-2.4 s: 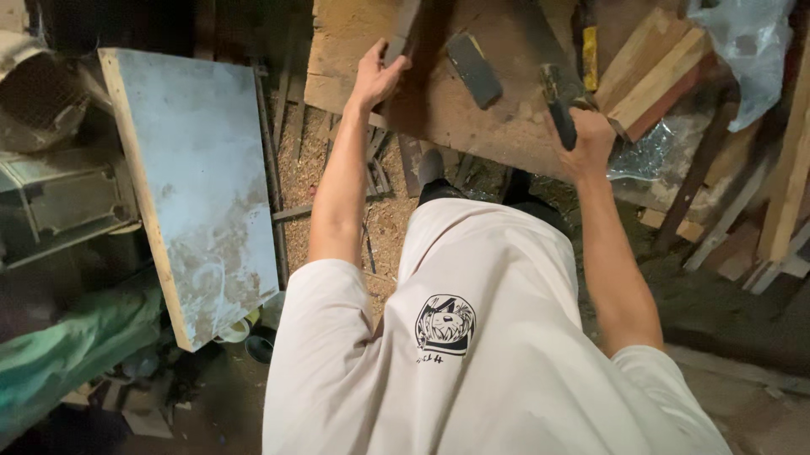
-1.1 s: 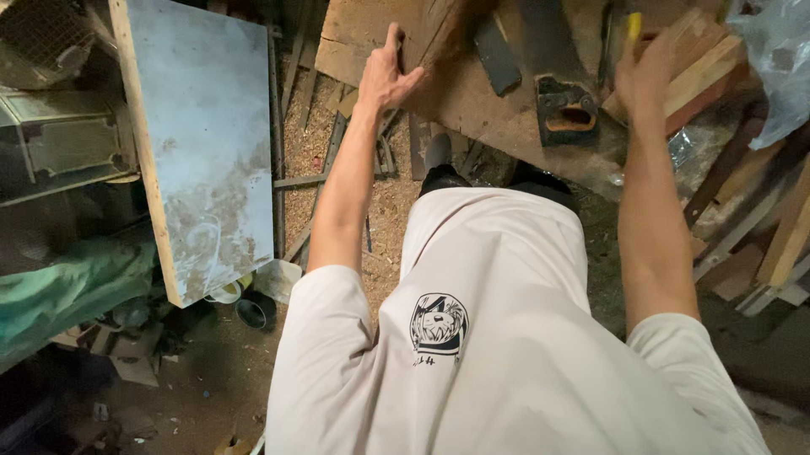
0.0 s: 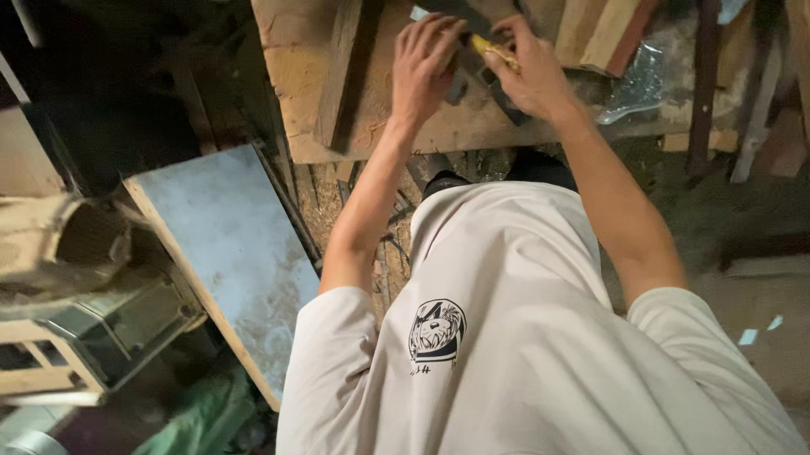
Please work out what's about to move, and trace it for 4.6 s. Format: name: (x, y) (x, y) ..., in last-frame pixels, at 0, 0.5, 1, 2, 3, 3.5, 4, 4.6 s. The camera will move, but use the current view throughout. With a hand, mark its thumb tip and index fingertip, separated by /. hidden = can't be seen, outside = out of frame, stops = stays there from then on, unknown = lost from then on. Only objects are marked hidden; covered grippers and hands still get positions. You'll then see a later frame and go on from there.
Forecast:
yellow-handled chisel: (487, 48) outside (585, 3) (465, 31) (367, 101) (371, 98) (388, 83) (381, 38)
claw hammer with dark handle: (704, 82) (691, 55) (678, 28) (655, 54) (461, 35) (453, 32) (444, 30) (434, 16)
left hand: (457, 58)/(459, 25) (633, 14)/outside unknown
right hand: (489, 58)/(499, 33) (689, 38)/(690, 28) (670, 57)/(695, 43) (621, 73)/(640, 58) (457, 53)/(455, 14) (451, 50)/(440, 32) (446, 43)/(431, 24) (450, 36)/(455, 27)

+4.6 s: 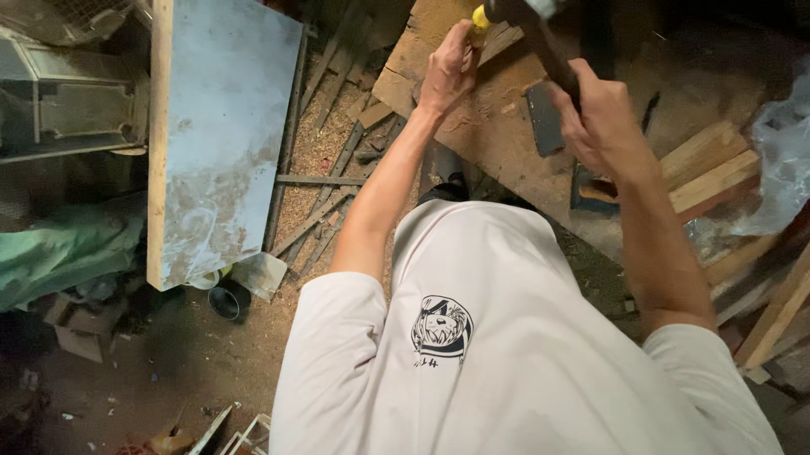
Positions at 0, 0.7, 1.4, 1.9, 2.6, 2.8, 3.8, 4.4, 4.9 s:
yellow-handled chisel: (478, 25) (489, 14) (522, 3) (530, 18) (530, 24) (536, 23) (425, 51) (427, 54) (454, 53)
claw hammer with dark handle: (552, 61) (556, 60) (595, 54) (623, 61) (623, 64) (659, 62) (573, 74) (585, 79) (572, 79)
left hand: (476, 48)/(474, 28) (515, 8)/(503, 19) (546, 7)/(533, 8) (554, 2)/(531, 21) (553, 6)/(532, 26) (553, 6)/(533, 23) (432, 27)/(444, 42) (441, 30)/(447, 53) (471, 30)/(470, 53)
right hand: (550, 88)/(557, 83) (551, 88)/(560, 81) (583, 83)/(592, 81) (600, 83)/(604, 76) (615, 100)/(620, 86) (631, 90)/(633, 84) (544, 88)/(559, 97) (557, 94)/(570, 104) (552, 98)/(561, 109)

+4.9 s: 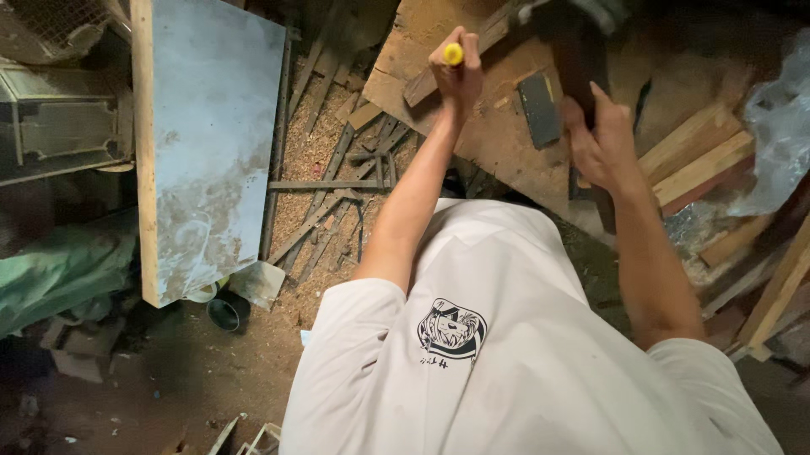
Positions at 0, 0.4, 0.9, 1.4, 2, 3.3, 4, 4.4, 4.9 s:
yellow-handled chisel: (453, 56) (489, 45) (500, 33) (505, 39) (513, 37) (516, 38) (525, 40) (527, 42) (535, 58)
claw hammer with dark handle: (580, 78) (559, 73) (623, 62) (704, 85) (643, 62) (719, 90) (583, 83) (585, 90) (623, 51)
left hand: (470, 32)/(469, 55) (498, 31)/(490, 40) (509, 31)/(489, 42) (510, 25)/(498, 43) (516, 34)/(506, 35) (518, 31)/(506, 41) (528, 36)/(517, 41) (529, 37)/(521, 37) (544, 50)/(539, 48)
right hand: (562, 99)/(569, 109) (564, 99)/(570, 98) (594, 93)/(601, 91) (634, 101)/(629, 109) (619, 83)/(625, 88) (670, 99)/(652, 113) (595, 114)/(603, 104) (598, 106)/(597, 117) (568, 76)/(602, 58)

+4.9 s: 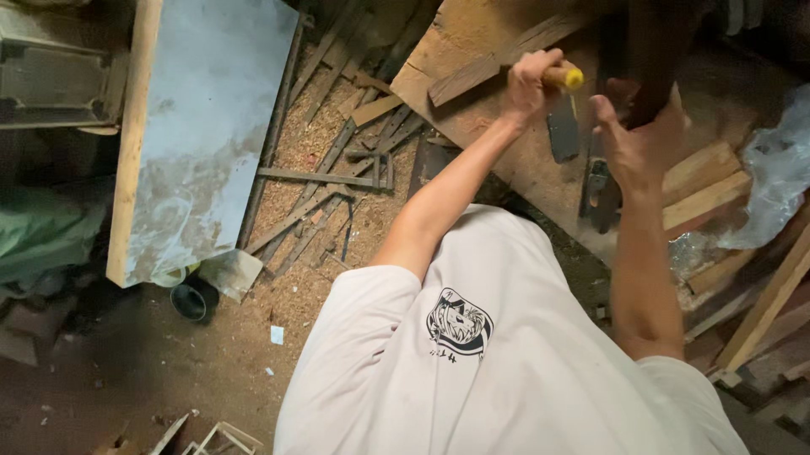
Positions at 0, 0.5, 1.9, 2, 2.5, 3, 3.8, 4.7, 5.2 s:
dark wooden beam: (499, 59) (499, 59) (519, 48) (519, 47) (508, 48) (498, 46) (492, 57) (500, 48) (487, 49)
yellow-handled chisel: (557, 77) (559, 90) (576, 75) (572, 75) (543, 55) (529, 45) (510, 49) (528, 41) (524, 32)
claw hammer with dark handle: (652, 78) (617, 83) (650, 76) (645, 77) (612, 49) (582, 40) (540, 27) (580, 24) (562, 17)
left hand: (567, 70)/(562, 68) (569, 106)/(576, 77) (471, 80)/(464, 69) (469, 80)/(462, 69) (482, 84)/(475, 53) (488, 82)/(482, 60) (472, 93)/(470, 44) (488, 72)/(482, 55) (489, 71)/(482, 56)
right hand: (598, 94)/(629, 83) (564, 109)/(601, 94) (607, 92)/(635, 82) (605, 89)/(630, 80) (605, 58)/(601, 31) (603, 45)/(600, 37) (553, 49)/(549, 34) (582, 34)/(588, 35) (588, 27)/(597, 28)

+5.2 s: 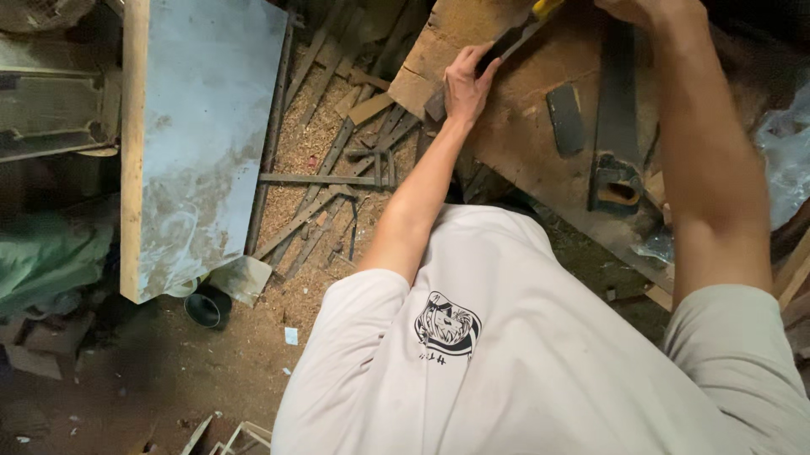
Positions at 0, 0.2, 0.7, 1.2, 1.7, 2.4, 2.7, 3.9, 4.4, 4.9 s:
dark wooden beam: (497, 48) (506, 48) (514, 105) (514, 105) (514, 105) (514, 105) (514, 105) (514, 105) (518, 47) (505, 48)
yellow-handled chisel: (533, 16) (539, 17) (541, 14) (538, 2) (530, 22) (525, 19) (522, 30) (519, 31) (559, 32) (553, 28)
claw hammer with dark handle: outside outside outside (666, 32) (638, 32) (659, 39) (595, 64) outside (586, 113) (589, 112)
left hand: (497, 60)/(489, 45) (498, 59)/(491, 43) (555, 9)/outside outside/(542, 7) (552, 5)/(540, 16) (547, 6)/(523, 28) (543, 9)/(519, 33) (503, 59)/(508, 6) (479, 76)/(468, 49) (481, 74)/(470, 45)
right hand: (601, 7)/(611, 7) (596, 2)/(605, 2) (567, 11)/outside (635, 37)/(636, 29) (621, 74)/(631, 60) (638, 61)/(650, 43) (622, 80)/(637, 50) (497, 38)/(524, 8) (548, 26)/outside (546, 21)/(562, 3)

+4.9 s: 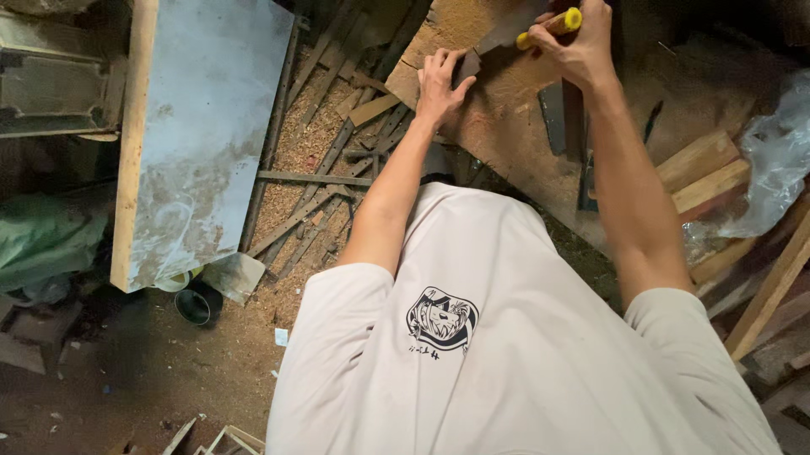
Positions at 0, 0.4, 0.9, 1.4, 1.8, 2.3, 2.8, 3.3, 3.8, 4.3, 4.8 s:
dark wooden beam: (494, 43) (489, 41) (488, 42) (492, 50) (459, 66) stops
yellow-handled chisel: (540, 33) (537, 26) (538, 24) (528, 20) outside (535, 27) (507, 2) (519, 15) (522, 15) (521, 14) (516, 19)
claw hammer with dark handle: (575, 114) (575, 107) (575, 101) (560, 103) (578, 98) (576, 2) (608, 6) (720, 22) (706, 24) (722, 33) (740, 42)
left hand: (473, 79)/(462, 51) (473, 79)/(466, 50) (474, 80)/(473, 52) (500, 69)/(491, 33) (527, 32)/(527, 8) (549, 35)/(548, 24) outside/(516, 15) (544, 2)/(519, 22) (547, 11)/(519, 28) (545, 6)/(519, 25) (541, 5)/(511, 24)
right hand: (534, 26)/(549, 10) (528, 26)/(539, 9) (538, 16)/(547, 9) (507, 25)/outside (508, 23)/outside (568, 16)/(582, 6) (586, 21)/(588, 8) (686, 49)/(695, 35) (664, 52)/(683, 37) (670, 67)/(680, 49) (669, 70)/(682, 44)

